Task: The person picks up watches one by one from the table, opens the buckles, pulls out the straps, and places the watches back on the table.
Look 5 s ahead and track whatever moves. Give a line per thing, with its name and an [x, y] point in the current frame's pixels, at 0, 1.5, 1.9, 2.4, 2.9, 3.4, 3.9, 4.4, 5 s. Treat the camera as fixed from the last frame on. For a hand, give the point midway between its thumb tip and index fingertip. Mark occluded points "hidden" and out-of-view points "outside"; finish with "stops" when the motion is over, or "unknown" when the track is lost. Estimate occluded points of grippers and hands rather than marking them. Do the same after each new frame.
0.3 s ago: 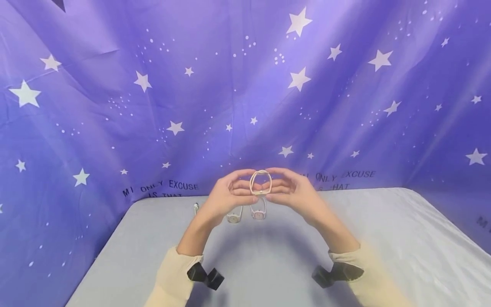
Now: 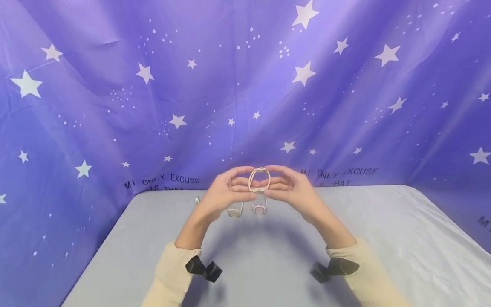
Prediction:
cream wristwatch: [259, 181] [261, 182] [261, 185] [257, 186] [257, 188] [257, 193] [258, 196] [259, 193] [261, 189]
left hand: [259, 184] [261, 184] [262, 186] [255, 188] [257, 188] [261, 193] [264, 195] [264, 193] [263, 189]
right hand: [268, 181] [270, 179] [270, 181] [270, 182] [269, 186] [266, 186] [266, 192] [271, 185] [274, 181]

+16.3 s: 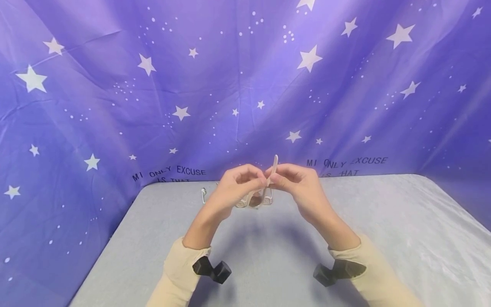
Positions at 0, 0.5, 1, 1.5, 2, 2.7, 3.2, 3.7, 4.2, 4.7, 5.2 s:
left hand: [268, 183] [263, 182] [263, 179] [261, 175] [264, 181] [263, 184] [260, 182] [259, 181] [262, 181] [260, 181] [256, 179]

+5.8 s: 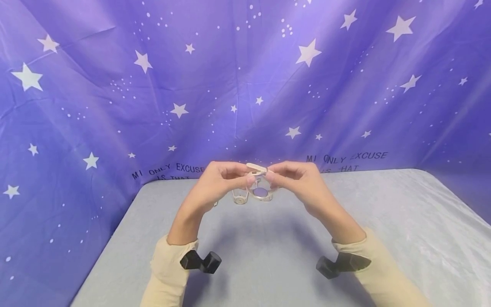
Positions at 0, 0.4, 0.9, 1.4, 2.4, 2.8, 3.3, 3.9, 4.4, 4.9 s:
cream wristwatch: [260, 182] [259, 179] [259, 178] [259, 178] [258, 181] [259, 181] [259, 182] [265, 178] [271, 177] [286, 173]
left hand: [259, 179] [255, 174] [252, 171] [250, 170] [245, 168] [246, 167] [247, 166] [253, 164] [262, 160] [280, 159]
right hand: [269, 176] [272, 174] [274, 171] [274, 170] [278, 168] [278, 167] [278, 164] [281, 159] [285, 155] [297, 153]

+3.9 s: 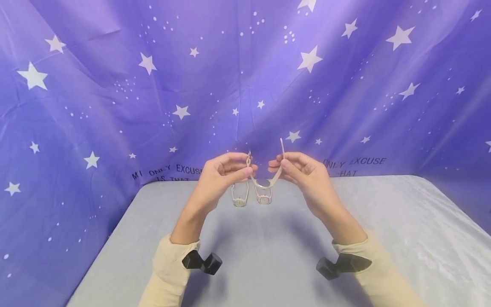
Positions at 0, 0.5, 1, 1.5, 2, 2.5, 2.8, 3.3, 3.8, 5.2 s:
cream wristwatch: [265, 181] [271, 179] [286, 176] [291, 183] [293, 186] [293, 189] [292, 193] stops
left hand: [254, 166] [263, 162] [281, 162] [286, 171] [288, 177] [288, 182] [287, 185] [283, 186] stops
right hand: [282, 162] [286, 158] [297, 157] [301, 167] [304, 171] [304, 176] [303, 180] [301, 183] [299, 184] [299, 186]

